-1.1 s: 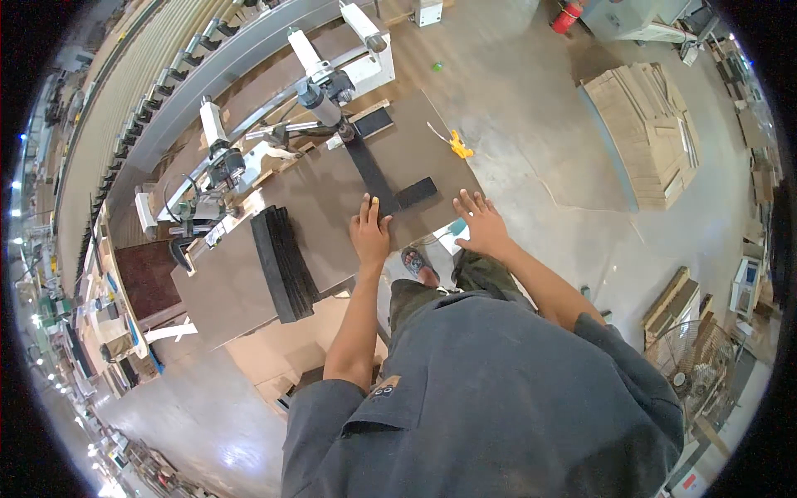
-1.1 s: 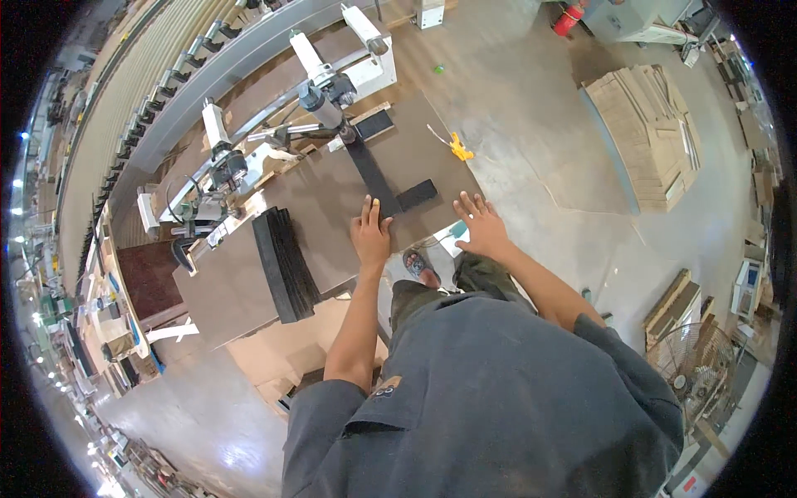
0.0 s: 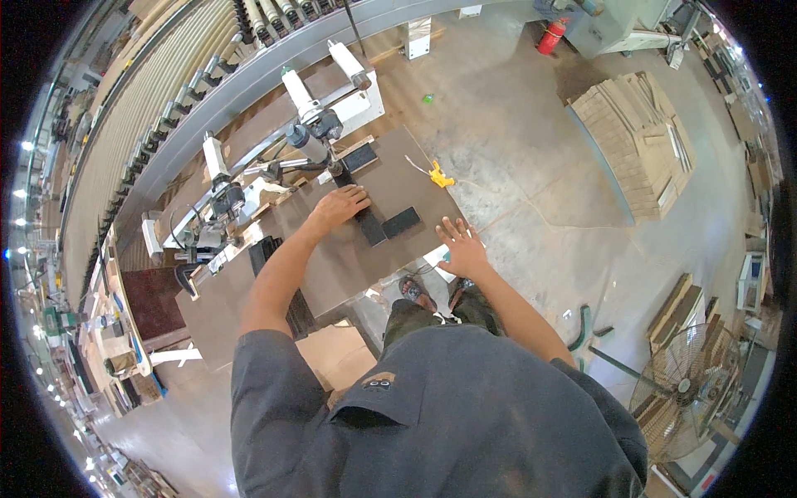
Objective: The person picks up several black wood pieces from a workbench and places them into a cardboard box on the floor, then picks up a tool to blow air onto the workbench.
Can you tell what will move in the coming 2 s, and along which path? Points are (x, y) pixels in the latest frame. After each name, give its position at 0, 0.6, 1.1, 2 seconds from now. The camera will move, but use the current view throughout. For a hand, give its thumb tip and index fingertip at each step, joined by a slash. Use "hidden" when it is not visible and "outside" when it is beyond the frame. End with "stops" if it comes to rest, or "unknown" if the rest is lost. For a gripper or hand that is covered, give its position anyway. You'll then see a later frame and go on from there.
long black wood strip: (359, 207) (361, 207) (368, 222) (362, 206)
left hand: (355, 208)/(367, 199) (357, 206)/(370, 199) (364, 248)/(360, 226) (383, 250)/(365, 225)
right hand: (442, 264)/(439, 227) (446, 265)/(441, 229) (447, 266)/(443, 229) (421, 246)/(425, 208)

